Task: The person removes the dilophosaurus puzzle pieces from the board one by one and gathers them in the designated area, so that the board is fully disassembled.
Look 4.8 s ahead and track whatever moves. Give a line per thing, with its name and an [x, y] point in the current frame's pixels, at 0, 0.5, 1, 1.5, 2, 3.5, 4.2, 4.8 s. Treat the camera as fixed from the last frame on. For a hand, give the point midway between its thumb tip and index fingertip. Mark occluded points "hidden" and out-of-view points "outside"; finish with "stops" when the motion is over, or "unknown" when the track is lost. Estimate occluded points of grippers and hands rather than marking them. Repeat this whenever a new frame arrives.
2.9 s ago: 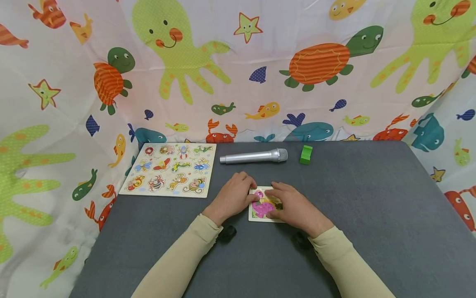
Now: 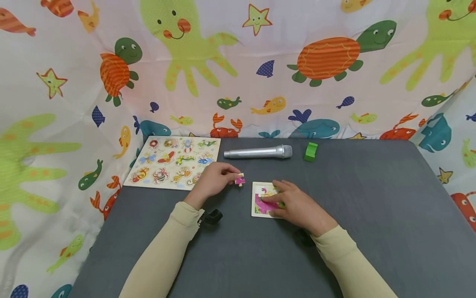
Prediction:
corner puzzle piece with pink dinosaur head: [239, 180] [228, 182] stops
cream puzzle piece with pink tab: [270, 190] [270, 190] [270, 190] [270, 190] [270, 190] [273, 189] [250, 178] [240, 180]
left hand: [242, 175] [230, 177] [227, 176] [245, 180] [269, 188] [271, 186] [248, 174] [239, 177]

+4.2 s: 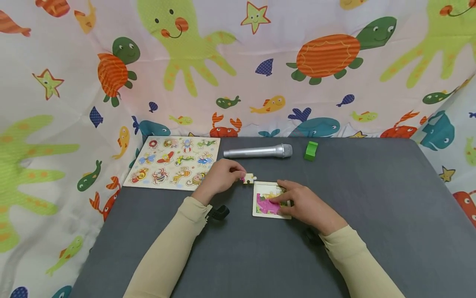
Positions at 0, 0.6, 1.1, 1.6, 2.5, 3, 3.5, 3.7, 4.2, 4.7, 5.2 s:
cream puzzle piece with pink tab: [249, 178] [240, 180] stops
cream corner puzzle piece with green leaves: hidden hidden hidden hidden [283, 192] [283, 192] [283, 192] [283, 192] [283, 191] [262, 176] [258, 174]
left hand: [247, 174] [239, 176] [239, 177] [238, 175] [280, 192] [281, 192] [281, 191] [281, 191] [281, 191] [261, 176] [256, 175]

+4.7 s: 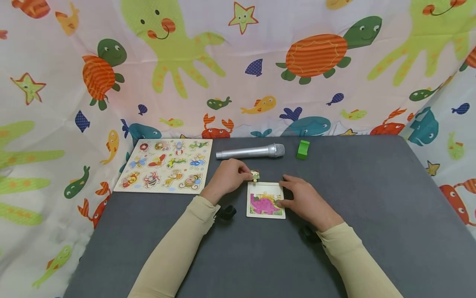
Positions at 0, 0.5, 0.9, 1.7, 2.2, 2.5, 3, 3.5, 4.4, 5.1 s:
small square wooden dinosaur puzzle board: [266, 200] [266, 200] [267, 201] [281, 201] stops
pink and green edge puzzle piece: [256, 199] [256, 199] [256, 199] [256, 199] [256, 199] [256, 199] [256, 199] [274, 201] [269, 195] [215, 200]
left hand: [254, 176] [249, 175] [248, 175] [248, 181] [254, 183] [271, 196] [271, 199] [272, 197] [267, 190] [216, 194]
right hand: [280, 192] [280, 194] [279, 195] [292, 197] [291, 194] [287, 194] stops

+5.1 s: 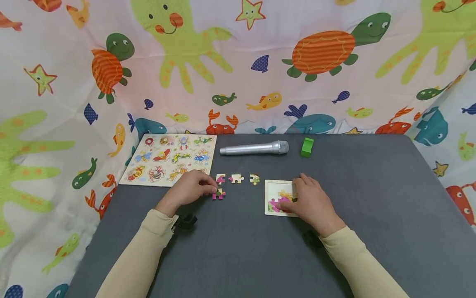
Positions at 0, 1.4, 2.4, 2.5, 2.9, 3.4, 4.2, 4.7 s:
pink and yellow center puzzle piece: [283, 197] [283, 197] [283, 197] [283, 197] [283, 197] [285, 198] [284, 198] [256, 191]
left hand: [220, 190] [232, 190] [287, 194] [287, 195] [286, 194] [285, 189] [284, 187] [257, 182]

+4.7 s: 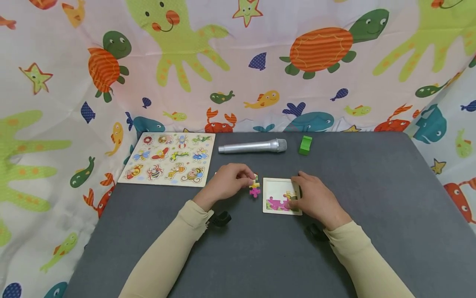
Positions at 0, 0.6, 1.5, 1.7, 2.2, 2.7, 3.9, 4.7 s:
pink and yellow center puzzle piece: [254, 190] [232, 192] stops
left hand: [255, 181] [234, 183] [234, 184] [234, 185] [233, 185] [237, 183] [293, 195] [292, 189]

